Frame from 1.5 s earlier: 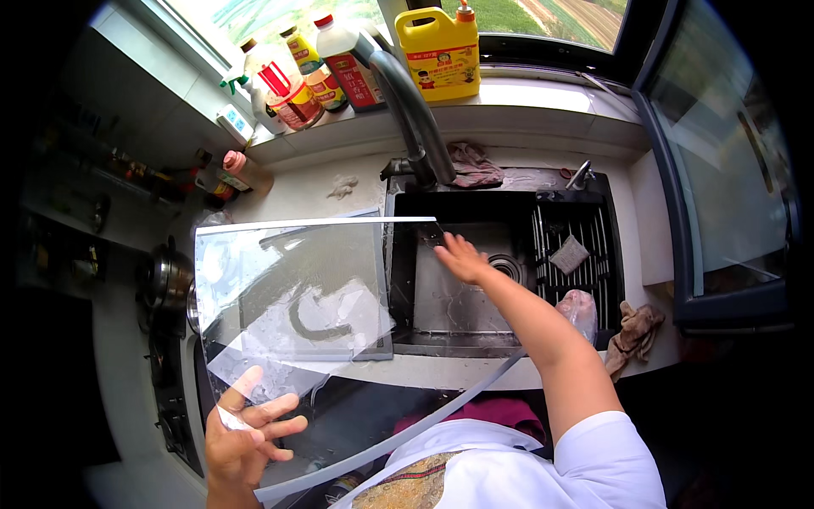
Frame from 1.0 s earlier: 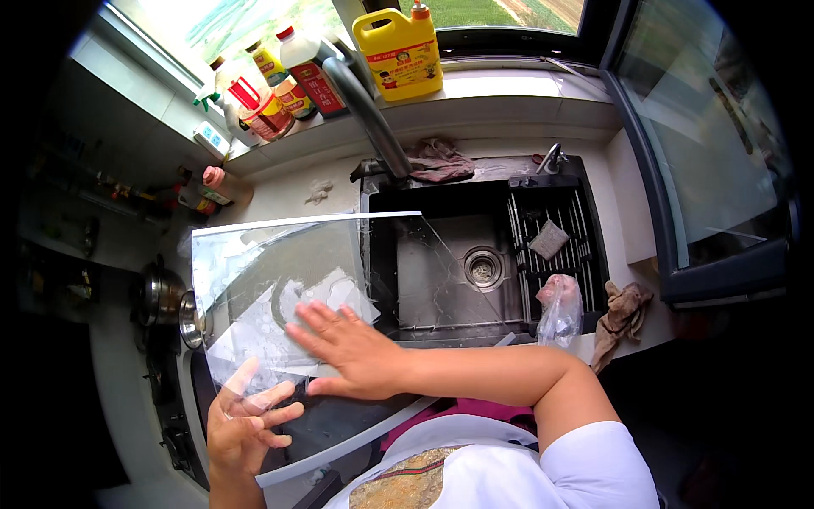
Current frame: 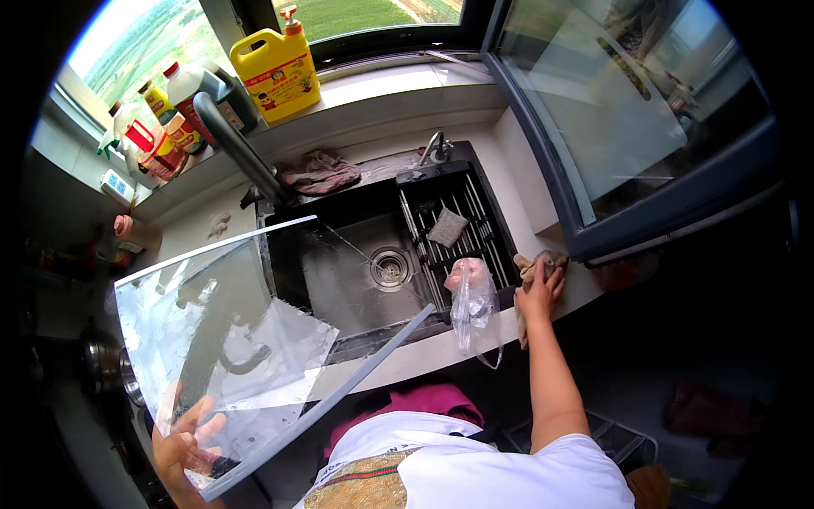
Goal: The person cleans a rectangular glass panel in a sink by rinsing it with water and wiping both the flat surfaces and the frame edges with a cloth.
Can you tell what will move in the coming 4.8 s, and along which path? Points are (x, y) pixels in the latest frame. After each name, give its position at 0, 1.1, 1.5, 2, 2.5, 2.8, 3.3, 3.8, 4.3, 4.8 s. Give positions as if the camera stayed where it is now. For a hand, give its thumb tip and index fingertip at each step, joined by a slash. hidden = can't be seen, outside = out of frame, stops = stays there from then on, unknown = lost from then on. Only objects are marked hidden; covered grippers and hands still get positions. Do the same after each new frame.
rectangular glass panel with grey trim: (248, 337) (191, 388) (198, 392) (185, 394) (187, 398) (167, 402) (135, 395) (121, 364) (116, 355) (107, 349)
beige cloth: (539, 274) (224, 325) (145, 394) (145, 405) (216, 308) (198, 316) (180, 350) (95, 341) (163, 312) (151, 308)
left hand: (181, 434)/(173, 387) (190, 475)/(177, 431) (191, 485)/(175, 441) (194, 486)/(174, 448) (186, 497)/(171, 457) (159, 494)/(148, 454) (121, 465)/(113, 422) (97, 445)/(92, 398) (95, 442)/(86, 386) (92, 432)/(81, 368)
right hand: (521, 286)/(534, 263) (295, 325)/(281, 300) (202, 400)/(178, 372) (211, 411)/(180, 390) (270, 306)/(260, 289) (255, 312)/(246, 292) (230, 349)/(222, 328) (128, 366)/(118, 336) (197, 326)/(201, 310) (187, 323)/(190, 304)

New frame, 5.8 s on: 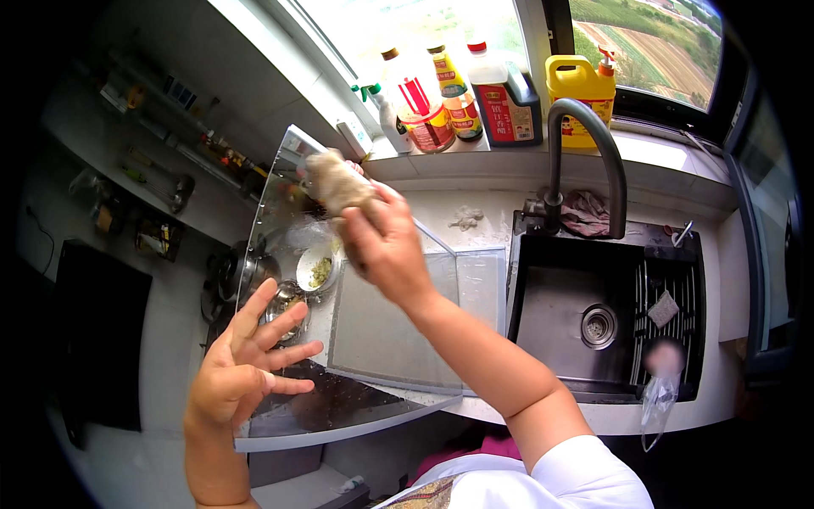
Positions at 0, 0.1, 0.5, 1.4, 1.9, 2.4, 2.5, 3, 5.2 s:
rectangular glass panel with grey trim: (346, 299) (352, 295) (344, 298) (344, 325) (344, 322) (348, 309) (352, 298) (364, 323) (280, 312)
beige cloth: (341, 193) (296, 186) (440, 259) (286, 344) (443, 397) (412, 395) (424, 392) (423, 399) (268, 475)
left hand: (265, 386)/(271, 284) (267, 388)/(272, 285) (275, 380)/(278, 284) (238, 312)/(279, 277) (261, 349)/(272, 281) (296, 360)/(304, 272) (307, 358)/(312, 263) (326, 353)/(353, 275) (316, 445)/(379, 342)
right hand: (347, 221)/(350, 202) (287, 209)/(298, 173) (433, 240)/(432, 237) (313, 398)/(303, 343) (448, 416)/(433, 400) (404, 421)/(396, 412) (417, 413)/(410, 394) (404, 403)/(416, 380) (293, 485)/(236, 477)

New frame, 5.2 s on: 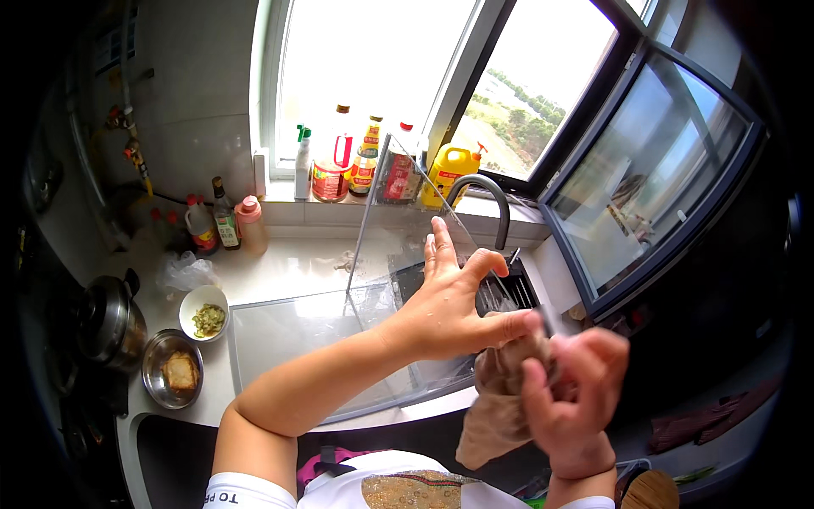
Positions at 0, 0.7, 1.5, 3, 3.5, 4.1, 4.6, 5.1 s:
rectangular glass panel with grey trim: (426, 274) (433, 275) (416, 284) (410, 268) (415, 265) (422, 270) (430, 267) (436, 272)
beige cloth: (506, 397) (491, 372) (416, 215) (381, 315) (369, 270) (452, 322) (476, 359) (400, 366)
left hand: (527, 320)/(498, 273) (513, 345)/(483, 241) (428, 218)/(397, 177) (387, 310)/(371, 301) (373, 268)/(359, 259) (452, 323)/(440, 294) (478, 367)/(474, 341) (415, 368)/(396, 340)
right hand: (533, 365)/(553, 342) (492, 352)/(516, 300) (489, 284)/(470, 254) (525, 358)/(480, 254) (523, 350)/(495, 248) (554, 327)/(521, 242) (552, 325)/(513, 243) (554, 313)/(517, 242)

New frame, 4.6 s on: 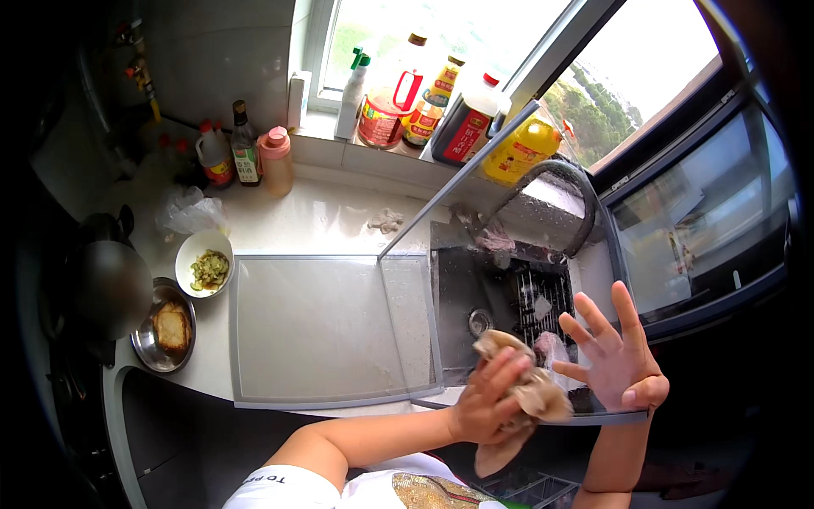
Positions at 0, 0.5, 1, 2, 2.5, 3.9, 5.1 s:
rectangular glass panel with grey trim: (502, 280) (508, 289) (494, 295) (493, 292) (475, 291) (480, 294) (551, 369)
beige cloth: (519, 394) (419, 362) (534, 394) (417, 399) (468, 416) (474, 221) (581, 274)
left hand: (518, 402)/(524, 375) (436, 366)/(422, 332) (534, 425)/(549, 412) (423, 419)/(425, 394) (458, 428)/(467, 406) (485, 226)/(452, 189) (636, 205)/(609, 205)
right hand: (630, 403)/(611, 279) (636, 389)/(612, 277) (634, 394)/(610, 278) (631, 402)/(609, 277) (627, 404)/(613, 276) (634, 393)/(616, 277) (561, 428)/(551, 258)

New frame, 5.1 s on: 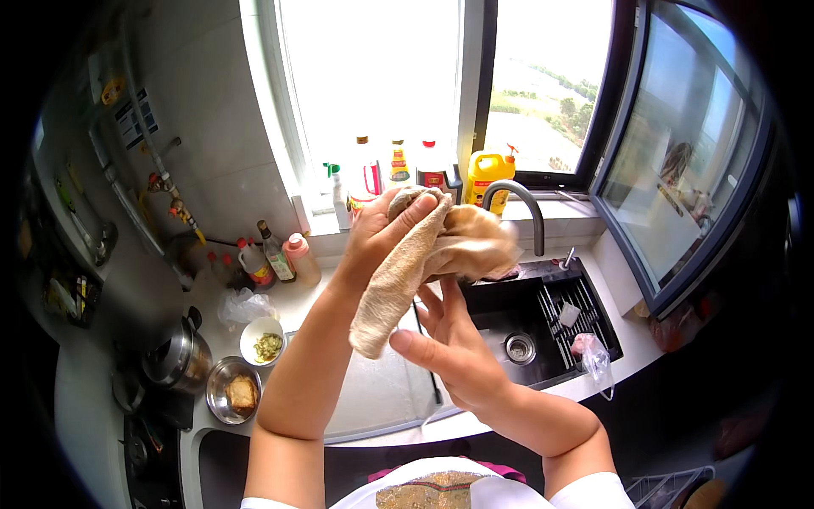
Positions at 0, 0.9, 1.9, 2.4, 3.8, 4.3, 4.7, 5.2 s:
rectangular glass panel with grey trim: (426, 318) (351, 333) (377, 361) (375, 350) (363, 339) (375, 335) (379, 342) (379, 341)
beige cloth: (426, 255) (388, 280) (341, 211) (406, 285) (453, 390) (383, 372) (424, 392) (453, 402)
left hand: (430, 199)/(440, 206) (323, 254)/(323, 239) (315, 340)/(324, 274) (300, 364)/(312, 297) (292, 290)/(305, 257) (337, 259)/(336, 234) (332, 262)/(326, 235) (320, 267)/(320, 239)
right hand: (400, 337)/(428, 255) (387, 296)/(381, 284) (334, 189)/(329, 193) (404, 278)/(401, 277) (469, 385)/(467, 383) (379, 449)/(372, 423) (422, 426)/(421, 413) (458, 420)/(456, 413)

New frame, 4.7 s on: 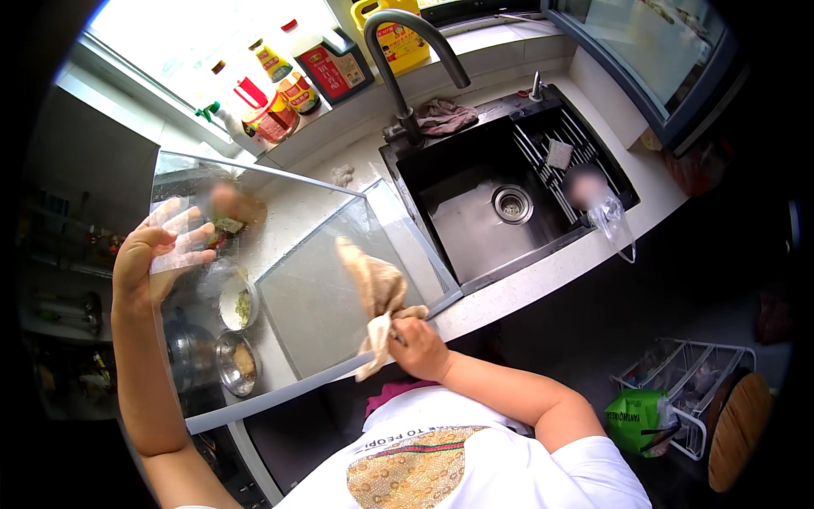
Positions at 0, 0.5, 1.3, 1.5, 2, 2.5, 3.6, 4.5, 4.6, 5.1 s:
rectangular glass panel with grey trim: (280, 280) (283, 278) (263, 275) (245, 259) (303, 259) (307, 270) (409, 244) (439, 220) (438, 220) (435, 210)
beige cloth: (379, 305) (430, 301) (418, 314) (442, 286) (504, 248) (498, 249) (549, 252) (569, 248) (567, 250) (572, 243)
left hand: (173, 234)/(181, 199) (173, 243)/(181, 206) (149, 277)/(151, 221) (120, 309)/(114, 245) (155, 342)/(140, 276) (164, 344)/(157, 288) (344, 305)/(388, 263) (402, 358)/(421, 253) (405, 355)/(415, 256) (481, 289)/(452, 264)
right hand: (389, 347)/(382, 334) (442, 322)/(437, 314) (415, 314)/(407, 318) (447, 283)/(434, 285) (506, 241)/(492, 245) (502, 255)/(488, 253) (538, 236)/(536, 240) (560, 235)/(556, 240) (558, 237)/(555, 242) (562, 232)/(558, 233)

